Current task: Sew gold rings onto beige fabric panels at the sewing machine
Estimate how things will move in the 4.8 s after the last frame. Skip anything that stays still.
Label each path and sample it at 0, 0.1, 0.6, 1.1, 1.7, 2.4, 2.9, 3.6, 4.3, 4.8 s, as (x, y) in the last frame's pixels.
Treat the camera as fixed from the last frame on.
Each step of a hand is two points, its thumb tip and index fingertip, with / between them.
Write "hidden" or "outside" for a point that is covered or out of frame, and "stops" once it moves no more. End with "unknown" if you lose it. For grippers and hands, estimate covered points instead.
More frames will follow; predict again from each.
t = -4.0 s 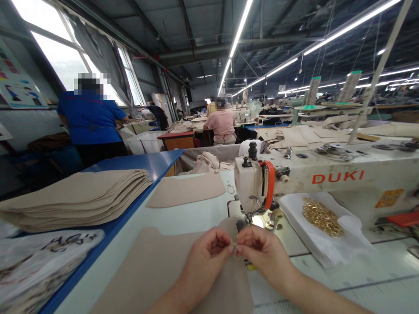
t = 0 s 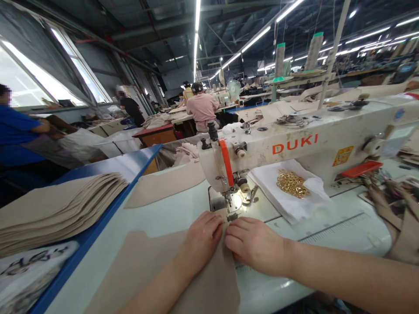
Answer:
beige fabric panel: (167, 272) (168, 271) (168, 270) (170, 270) (167, 271) (176, 252) (181, 243) (179, 253) (180, 250) (180, 248)
gold ring with fabric tab: (225, 223) hidden hidden hidden (226, 219) (229, 210) hidden hidden hidden hidden
left hand: (221, 223)/(224, 229) (221, 223)/(225, 229) (224, 222)/(227, 226) (224, 221)/(226, 226) (221, 224)/(228, 225) (227, 213)/(232, 214) (228, 206)/(232, 206) stops
right hand: (227, 252)/(231, 248) (228, 254)/(232, 253) (229, 256)/(233, 254) (230, 256)/(233, 252) (230, 242)/(227, 235) (233, 228)/(233, 224) (234, 220)/(233, 216) stops

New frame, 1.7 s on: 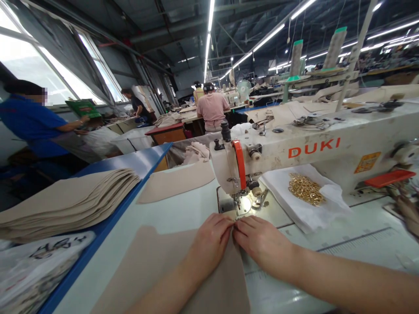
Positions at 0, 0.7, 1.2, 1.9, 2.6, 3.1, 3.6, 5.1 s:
beige fabric panel: (175, 269) (184, 251) (190, 242) (187, 252) (188, 248) (188, 247) (188, 250) (190, 243)
gold ring with fabric tab: (234, 222) (237, 212) hidden hidden hidden hidden hidden hidden
left hand: (230, 226)/(236, 227) (235, 215)/(240, 216) (236, 208)/(241, 208) (236, 208)/(241, 210) (236, 207)/(239, 209) (235, 205)/(239, 209) (234, 206)/(239, 208) (236, 213)/(239, 217)
right hand: (238, 245)/(235, 238) (242, 231)/(241, 227) (243, 223)/(241, 219) (245, 222)/(240, 217) (245, 222)/(240, 218) (244, 222)/(239, 217) (245, 227)/(243, 224) (241, 234)/(244, 230)

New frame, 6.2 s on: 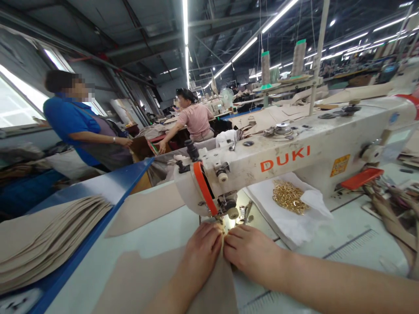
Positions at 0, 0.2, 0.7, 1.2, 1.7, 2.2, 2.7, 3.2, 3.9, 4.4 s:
beige fabric panel: (165, 284) (165, 287) (162, 293) (162, 294) (164, 282) (166, 282) (161, 287) (165, 284) (162, 289) outside
left hand: (221, 233)/(224, 240) (221, 232)/(224, 240) (222, 235)/(224, 243) (220, 236)/(225, 237) (218, 229)/(224, 230) (217, 230)/(223, 229) (217, 236)/(224, 229) (216, 234)/(223, 227) (217, 233)/(224, 228) (212, 251)/(221, 242)
right hand: (227, 261)/(229, 255) (226, 260)/(228, 255) (227, 259)/(229, 255) (228, 256)/(229, 251) (229, 246)/(226, 241) (228, 247)/(224, 240) (230, 253)/(229, 250) (229, 250)/(227, 246) (230, 251)/(229, 247) (227, 270)/(228, 267)

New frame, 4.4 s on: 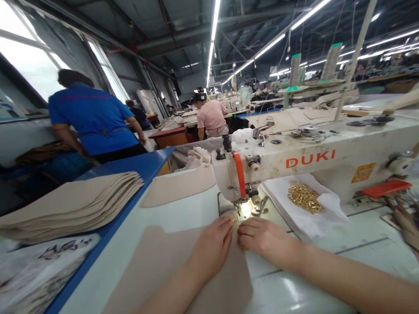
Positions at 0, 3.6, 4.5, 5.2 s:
beige fabric panel: (182, 265) (186, 271) (192, 254) (193, 243)
gold ring with fabric tab: hidden (235, 226) (240, 216) (240, 209)
left hand: (231, 227)/(238, 222) (224, 289)/(228, 262) (236, 214)/(239, 219) (236, 209)/(239, 215)
right hand: (242, 245)/(244, 243) (242, 227)/(242, 232) (246, 222)/(247, 227) (245, 217)/(242, 217)

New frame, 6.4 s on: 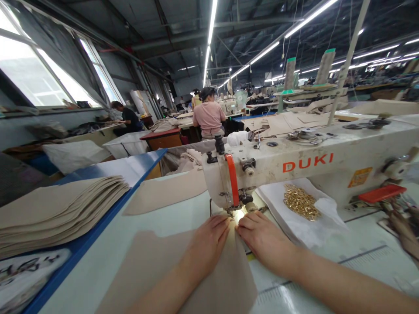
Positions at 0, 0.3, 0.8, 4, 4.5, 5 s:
beige fabric panel: (177, 269) (177, 267) (179, 264) (178, 193) stops
beige fabric panel: (51, 199) (51, 199) (51, 199) (13, 215) outside outside
left hand: (228, 228)/(233, 223) (226, 229)/(233, 224) (226, 226)/(233, 220) (68, 212)/(55, 220) (4, 203)/(22, 205) outside

